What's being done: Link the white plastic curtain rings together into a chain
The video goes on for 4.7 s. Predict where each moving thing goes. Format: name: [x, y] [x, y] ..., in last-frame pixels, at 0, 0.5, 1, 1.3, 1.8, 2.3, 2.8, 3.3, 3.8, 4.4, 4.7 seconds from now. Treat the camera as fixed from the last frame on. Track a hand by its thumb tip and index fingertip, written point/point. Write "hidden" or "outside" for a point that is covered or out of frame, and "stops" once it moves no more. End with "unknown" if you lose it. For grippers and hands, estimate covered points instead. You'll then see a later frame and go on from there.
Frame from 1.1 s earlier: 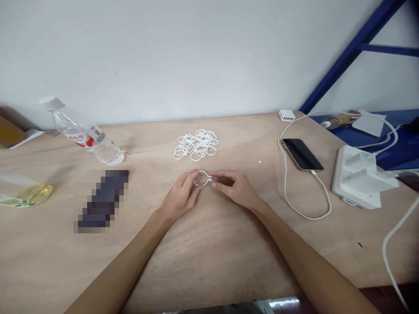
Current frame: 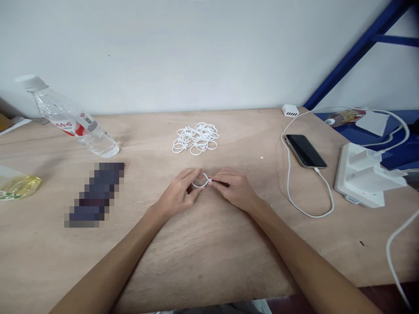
white plastic curtain ring: [200, 180] [200, 181] [201, 181] [211, 187] stops
white plastic curtain ring: hidden hidden hidden hidden [196, 157] [197, 160] [198, 175] [206, 180] [206, 180] [205, 183] [206, 184]
left hand: [202, 187]/[207, 174] [203, 187]/[208, 176] [206, 191]/[210, 176] [198, 165]/[200, 157] [195, 163]/[196, 162] [203, 165]/[197, 171] [200, 180]/[200, 178] [208, 188]/[209, 169] [209, 185]/[212, 178] [210, 186]/[208, 184] [210, 185]/[207, 190]
right hand: [211, 181]/[205, 182] [211, 182]/[207, 187] [210, 183]/[208, 184] [213, 180]/[211, 172] [213, 179]/[211, 173] [213, 178]/[211, 175] [214, 174]/[211, 171] [211, 180]/[207, 177] [212, 178]/[208, 176] [212, 180]/[208, 182] [211, 181]/[209, 183]

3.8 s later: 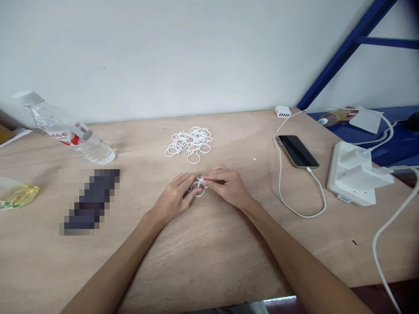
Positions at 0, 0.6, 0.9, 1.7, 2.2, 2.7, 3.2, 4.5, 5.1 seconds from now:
white plastic curtain ring: [194, 183] [194, 187] [195, 187] [200, 205] stops
white plastic curtain ring: [194, 158] [194, 158] [194, 158] [195, 157] [193, 173] [197, 180] [198, 181] [178, 202] [178, 202]
white plastic curtain ring: hidden hidden hidden hidden hidden hidden hidden [186, 154] [210, 170]
left hand: [199, 189]/[203, 181] [200, 190]/[199, 187] [201, 188]/[199, 193] [197, 166]/[195, 160] [195, 177]/[195, 168] [202, 182]/[204, 175] [203, 182]/[206, 171] [181, 155]/[186, 154] [209, 176]/[208, 155]
right hand: [203, 182]/[199, 180] [202, 183]/[199, 185] [202, 184]/[199, 187] [204, 179]/[204, 185] [211, 172]/[206, 172] [209, 173]/[200, 171] [208, 174]/[208, 180] [206, 178]/[202, 177] [209, 174]/[208, 163]

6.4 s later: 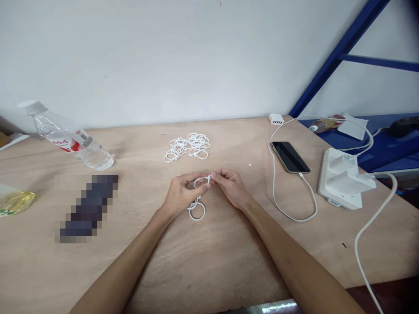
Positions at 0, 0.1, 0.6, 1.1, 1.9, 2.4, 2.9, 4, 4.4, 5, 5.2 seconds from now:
white plastic curtain ring: [202, 183] [200, 183] [193, 197] stops
white plastic curtain ring: hidden hidden [203, 155] [199, 164] [191, 180] [192, 178] [196, 180] [190, 189] stops
white plastic curtain ring: hidden hidden hidden hidden hidden hidden hidden [194, 161] [204, 177] stops
left hand: [208, 184]/[210, 177] [207, 186]/[207, 177] [205, 164]/[205, 154] [204, 175]/[198, 177] [196, 185]/[198, 178] [199, 185]/[196, 170] [206, 188]/[199, 174] [186, 159]/[189, 161] [196, 176]/[203, 177] [204, 186]/[203, 169] [206, 186]/[204, 170]
right hand: [211, 173]/[211, 180] [209, 175]/[209, 180] [209, 177]/[207, 178] [210, 175]/[208, 179] [208, 176]/[208, 180] [203, 178]/[202, 172] [206, 178]/[204, 180] [201, 185]/[197, 182] [199, 185]/[201, 168] [203, 183]/[203, 171] [204, 182]/[201, 172]

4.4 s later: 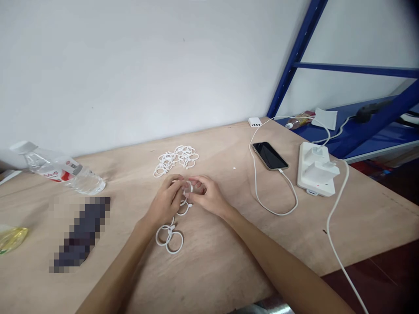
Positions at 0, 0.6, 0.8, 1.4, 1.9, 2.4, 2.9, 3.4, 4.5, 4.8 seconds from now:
white plastic curtain ring: [187, 188] [188, 188] [185, 188] [182, 192] [178, 198] stops
white plastic curtain ring: hidden hidden hidden hidden hidden hidden hidden [184, 167] [180, 184] [184, 190]
left hand: [181, 187]/[188, 187] [189, 195]/[187, 180] [190, 196]/[189, 180] [188, 195]/[191, 192] [180, 201]/[184, 190] [190, 168]/[186, 167] [188, 169]/[188, 170] [181, 169]/[182, 171] [185, 190]/[180, 176] [187, 194]/[187, 186]
right hand: [186, 195]/[187, 179] [187, 193]/[187, 182] [188, 191]/[185, 183] [191, 184]/[193, 188] [192, 184]/[190, 183] [193, 182]/[191, 182] [193, 183]/[190, 183] [195, 180]/[192, 179] [189, 187]/[183, 184] [190, 182]/[185, 180]

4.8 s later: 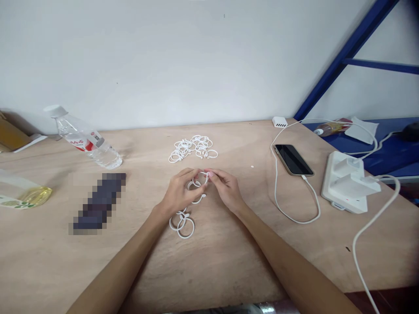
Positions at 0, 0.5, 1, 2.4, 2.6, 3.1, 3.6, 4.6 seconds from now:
white plastic curtain ring: [200, 179] [196, 183] [192, 176] stops
white plastic curtain ring: [211, 154] [211, 154] [211, 154] [204, 171] [207, 178] [206, 177] [194, 204] [194, 204]
left hand: [205, 183]/[205, 176] [200, 188]/[204, 186] [209, 155]/[209, 151] [208, 176]/[209, 171] [209, 180]/[211, 180] [212, 180]/[211, 179] [199, 159]/[201, 158] [202, 159]/[203, 159]
right hand: [209, 172]/[203, 169] [205, 179]/[200, 180] [217, 170]/[214, 166] [211, 175]/[210, 167] [215, 168]/[210, 171] [214, 170]/[210, 176] [204, 181]/[201, 177] [210, 176]/[207, 171]

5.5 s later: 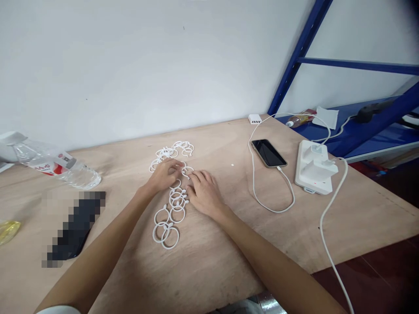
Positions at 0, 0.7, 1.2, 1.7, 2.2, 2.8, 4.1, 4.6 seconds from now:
white plastic curtain ring: [187, 171] [187, 171] [187, 177] [179, 182] hidden hidden hidden hidden
white plastic curtain ring: hidden hidden [175, 165] [173, 176] [174, 191] [174, 192] [181, 176] [184, 181]
left hand: [179, 170]/[184, 167] [178, 172]/[181, 175] [175, 169]/[178, 171] [176, 176]/[179, 168] [183, 197]/[183, 185] [179, 196]/[181, 188] [182, 179]/[181, 174] [188, 183]/[191, 176]
right hand: [189, 186]/[187, 176] [187, 187]/[184, 179] [194, 182]/[190, 182] [189, 185]/[182, 180] [184, 188]/[182, 181] [182, 187]/[180, 188] [193, 172]/[188, 171] [194, 173]/[188, 178]

